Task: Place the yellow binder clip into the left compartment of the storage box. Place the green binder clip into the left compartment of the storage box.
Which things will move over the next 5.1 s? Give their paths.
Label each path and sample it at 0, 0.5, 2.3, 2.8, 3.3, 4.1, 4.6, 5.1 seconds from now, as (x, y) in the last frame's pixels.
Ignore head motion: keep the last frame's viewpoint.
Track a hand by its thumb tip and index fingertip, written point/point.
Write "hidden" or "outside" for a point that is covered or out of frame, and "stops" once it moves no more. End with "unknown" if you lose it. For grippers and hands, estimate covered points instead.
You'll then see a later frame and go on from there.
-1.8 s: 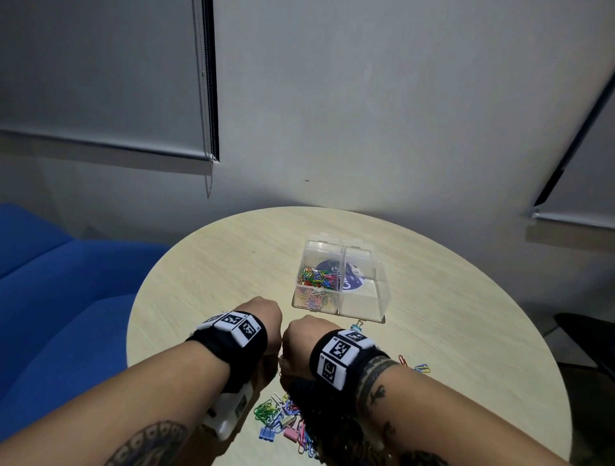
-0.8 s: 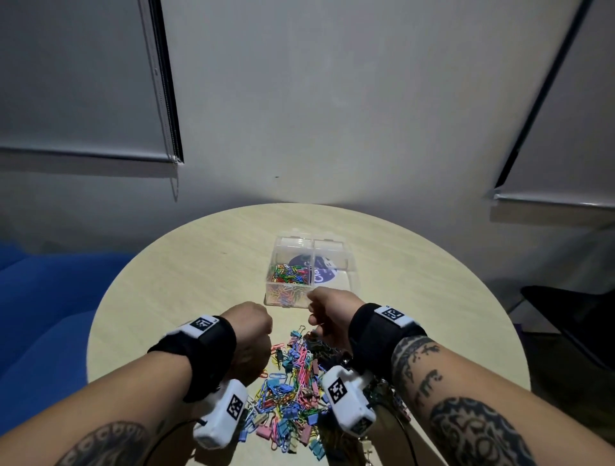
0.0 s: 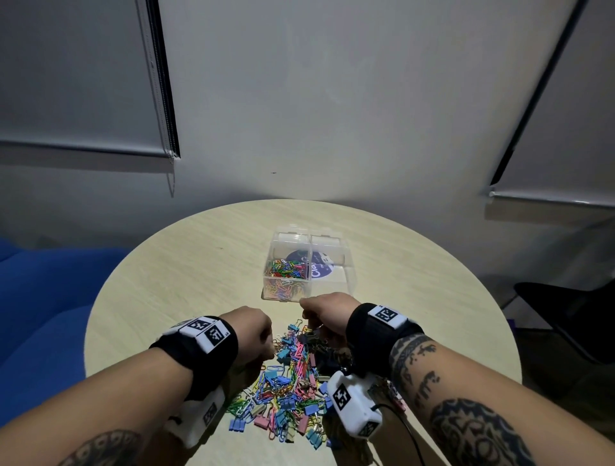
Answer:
left hand: (273, 347)/(267, 345) (258, 320)/(253, 326) (253, 331)/(248, 342) (269, 256)/(278, 255) (280, 250)/(290, 252) (279, 299)/(286, 293) (277, 361)/(284, 346) (241, 340)/(250, 329)
right hand: (300, 300)/(304, 319) (286, 304)/(287, 321) (312, 292)/(315, 293) (303, 247)/(301, 249) (302, 259)/(295, 260) (329, 298)/(317, 294) (344, 346)/(345, 350) (308, 358)/(302, 352)

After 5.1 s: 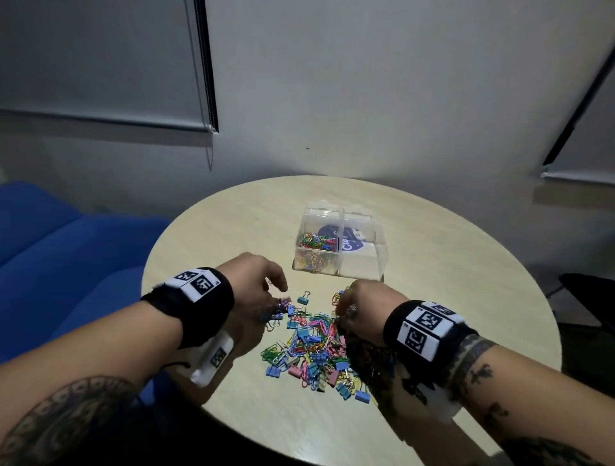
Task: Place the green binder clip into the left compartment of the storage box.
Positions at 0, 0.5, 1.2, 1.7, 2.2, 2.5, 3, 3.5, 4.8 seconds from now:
green paper clips: (272, 354) (272, 354) (260, 326) (253, 308) hidden hidden hidden hidden hidden
left hand: (278, 299)/(286, 291) (271, 357)/(274, 347) (248, 329)/(249, 321) (248, 319)/(255, 319) (276, 275)/(277, 276) (288, 242)/(294, 245) (309, 210)/(317, 211) (304, 211)/(317, 209) (285, 319)/(283, 316)
right hand: (340, 321)/(334, 315) (298, 341)/(292, 336) (277, 353)/(273, 339) (279, 339)/(276, 335) (322, 286)/(319, 276) (344, 229)/(338, 219) (332, 205)/(327, 210) (335, 212)/(326, 215) (320, 315)/(328, 314)

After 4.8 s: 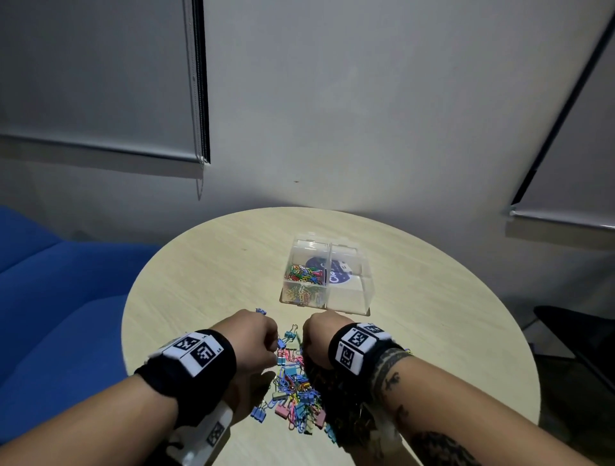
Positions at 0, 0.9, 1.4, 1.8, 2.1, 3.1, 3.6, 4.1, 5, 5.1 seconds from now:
blue and white paper clips: hidden hidden (308, 338) (297, 327) (280, 317) hidden hidden hidden hidden hidden
left hand: (273, 356)/(271, 352) (309, 363)/(310, 355) (311, 348)/(312, 342) (303, 340)/(301, 338) (287, 323)/(285, 328) (310, 289)/(311, 303) (304, 259)/(309, 258) (293, 258)/(313, 258) (325, 346)/(318, 339) (327, 350)/(321, 342)
right hand: (308, 351)/(315, 350) (357, 319)/(351, 322) (328, 333)/(335, 337) (302, 358)/(315, 351) (302, 357)/(314, 351) (318, 295)/(322, 305) (323, 251)/(319, 250) (330, 257)/(318, 252) (342, 339)/(339, 340) (347, 340)/(343, 341)

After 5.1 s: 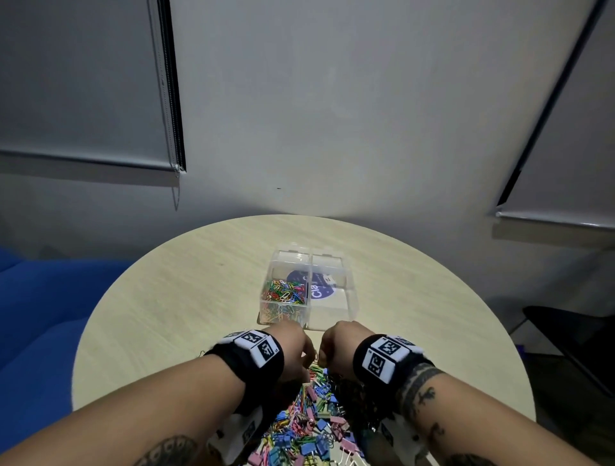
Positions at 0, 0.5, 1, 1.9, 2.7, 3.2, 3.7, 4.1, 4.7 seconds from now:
yellow paper clip: hidden hidden hidden hidden hidden hidden hidden (300, 364) (308, 341)
left hand: (307, 378)/(301, 369) (299, 366)/(293, 364) (264, 356)/(269, 358) (291, 388)/(290, 378) (269, 347)/(273, 348) (266, 340)/(260, 351) (256, 352)/(265, 356) (283, 388)/(286, 378) (284, 344)/(278, 348)
right hand: (329, 365)/(325, 365) (313, 364)/(319, 360) (304, 388)/(308, 376) (326, 359)/(330, 358) (300, 375)/(304, 371) (282, 383)/(299, 377) (286, 374)/(285, 367) (308, 356)/(300, 354) (311, 337)/(307, 332)

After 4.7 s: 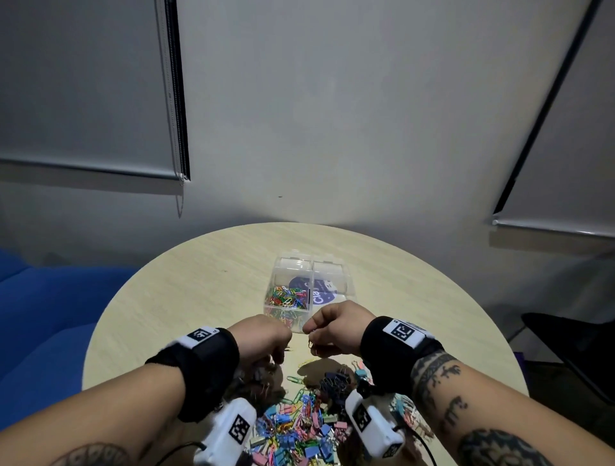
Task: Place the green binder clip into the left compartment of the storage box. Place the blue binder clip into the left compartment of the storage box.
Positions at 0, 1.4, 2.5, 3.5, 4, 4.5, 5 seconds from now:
left hand: (287, 346)/(281, 351) (290, 274)/(294, 277) (247, 431)/(240, 425) (292, 387)/(293, 376) (298, 394)/(292, 392) (281, 363)/(280, 369) (267, 352)/(277, 359)
right hand: (313, 340)/(309, 335) (308, 296)/(306, 299) (284, 406)/(292, 398) (339, 355)/(328, 362) (326, 348)/(328, 366) (296, 401)/(315, 389) (293, 380)/(301, 378)

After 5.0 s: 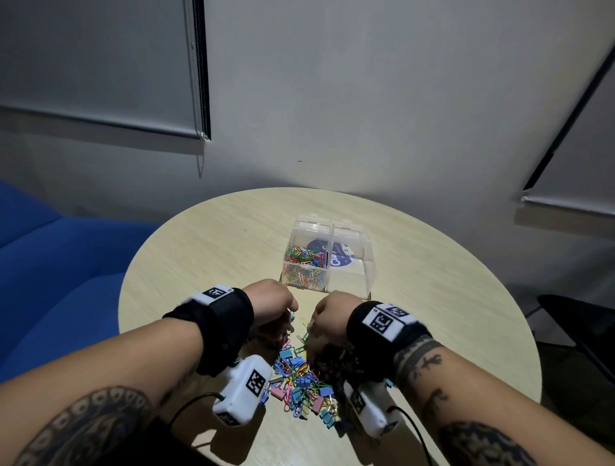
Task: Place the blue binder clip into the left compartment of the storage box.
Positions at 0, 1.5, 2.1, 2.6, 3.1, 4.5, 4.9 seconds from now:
left hand: (287, 303)/(296, 309) (303, 222)/(307, 225) (276, 297)/(275, 297) (240, 332)/(245, 329) (253, 315)/(252, 313) (259, 312)/(260, 315) (254, 298)/(257, 297)
right hand: (311, 330)/(318, 329) (313, 229)/(310, 234) (312, 282)/(316, 287) (295, 328)/(300, 329) (279, 315)/(278, 311) (305, 337)/(322, 325) (314, 314)/(312, 314)

